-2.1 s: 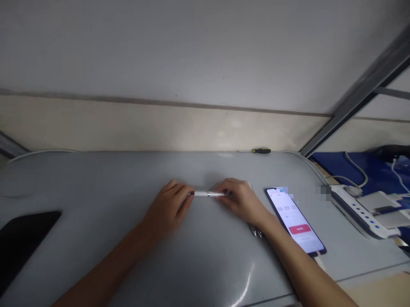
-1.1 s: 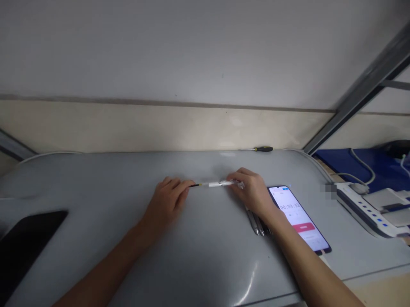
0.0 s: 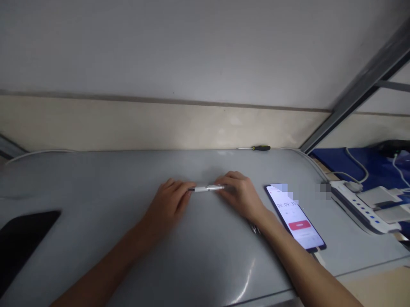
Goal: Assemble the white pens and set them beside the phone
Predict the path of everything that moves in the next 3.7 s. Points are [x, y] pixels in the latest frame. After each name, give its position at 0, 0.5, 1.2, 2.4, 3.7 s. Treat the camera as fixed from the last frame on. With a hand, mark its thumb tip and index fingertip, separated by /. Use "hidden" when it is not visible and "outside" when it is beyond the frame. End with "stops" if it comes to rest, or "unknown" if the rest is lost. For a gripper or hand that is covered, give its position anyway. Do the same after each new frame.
white pen with grey grip: [201, 188] [200, 191] [199, 190] [198, 192] [243, 186]
left hand: [190, 193]/[197, 190] [192, 194]/[196, 193] [190, 193]/[196, 193] [190, 195]/[192, 199] [194, 198]/[198, 200]
right hand: [220, 190]/[214, 188] [216, 187]/[221, 203] [217, 189]/[216, 189] [212, 194]/[210, 188] [243, 162]/[243, 157]

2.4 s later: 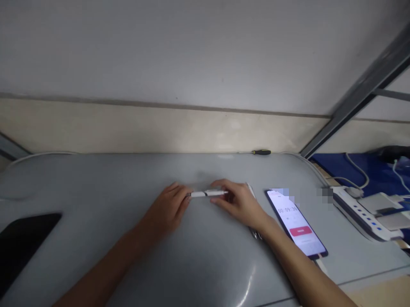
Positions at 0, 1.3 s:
white pen with grey grip: [199, 194] [243, 189]
right hand: [213, 197]/[210, 191] [244, 165]/[244, 160]

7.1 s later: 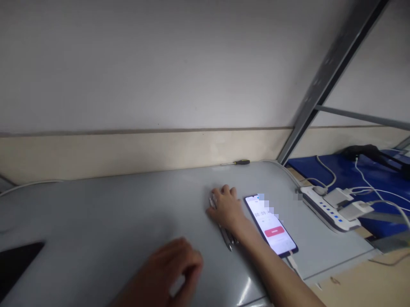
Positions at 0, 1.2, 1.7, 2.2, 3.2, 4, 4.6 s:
bunch of white pens: [231, 234] [216, 216] [183, 206] [175, 212] [181, 224] [180, 224] [180, 229]
left hand: [193, 266]/[193, 285] [201, 210]/[200, 211] [195, 229]/[203, 209] unknown
right hand: [214, 208]/[214, 195] [214, 193]/[215, 180] [175, 209]/[181, 182] [161, 219]/[167, 201] [180, 198]/[183, 205] [187, 201]/[186, 198] [187, 205]/[187, 198]

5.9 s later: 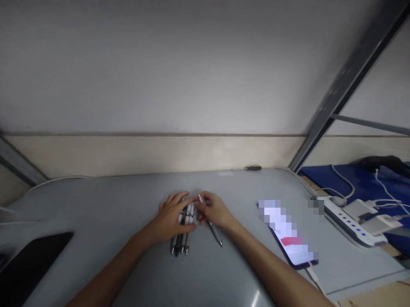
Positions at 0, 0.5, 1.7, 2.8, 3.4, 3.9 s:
bunch of white pens: [183, 228] [173, 233] [164, 245] stops
white pen with grey grip: [211, 222] [222, 214] [194, 195] [193, 203] stops
left hand: [192, 225]/[196, 200] [179, 225]/[191, 205] [185, 201]/[189, 200] [185, 204]/[186, 210] [190, 204]/[193, 207] [189, 204]/[189, 212]
right hand: [195, 203]/[195, 202] [212, 191]/[212, 194] [219, 188]/[217, 188] [209, 199]/[215, 214] [208, 204]/[209, 202] [207, 208]/[207, 202]

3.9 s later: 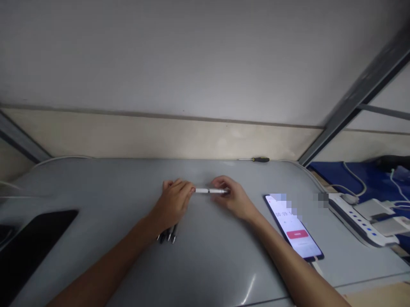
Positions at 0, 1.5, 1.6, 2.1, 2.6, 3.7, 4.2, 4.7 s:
white pen with grey grip: [200, 190] [206, 183] [206, 183] [203, 193] [201, 191] [200, 189] [200, 190] [203, 188]
left hand: [193, 189]/[193, 197] [191, 189]/[200, 186] [191, 189]/[200, 186] [199, 195]/[200, 199] [197, 192]/[198, 195] [196, 191]/[199, 193] [196, 192]/[197, 195] [196, 191]/[198, 192]
right hand: [212, 195]/[212, 188] [223, 185]/[222, 183] [222, 186]/[220, 185] [210, 196]/[208, 196] [213, 192]/[213, 193] [214, 189]/[215, 193] [212, 195]/[211, 195] [214, 186]/[219, 198]

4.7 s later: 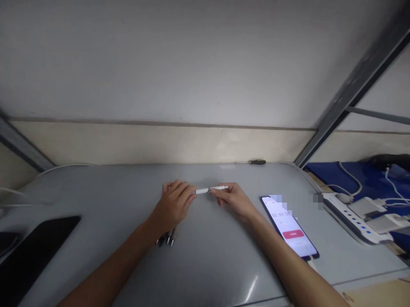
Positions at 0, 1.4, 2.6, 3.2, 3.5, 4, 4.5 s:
white pen with grey grip: [201, 191] [231, 195] [228, 192] [234, 216] stops
white pen with grey grip: hidden [177, 216] [177, 216] [180, 216] [181, 216] [181, 215] [190, 208]
left hand: [194, 195]/[196, 196] [183, 196]/[184, 193] [184, 196]/[184, 190] [188, 201]/[187, 201] [189, 200]/[189, 201] [189, 202]/[190, 200] [194, 206]/[199, 199]
right hand: [210, 189]/[216, 200] [225, 175]/[225, 172] [229, 188]/[227, 190] [230, 191]/[228, 196] [227, 192]/[226, 190] [232, 195]/[225, 190] [212, 200]/[208, 190]

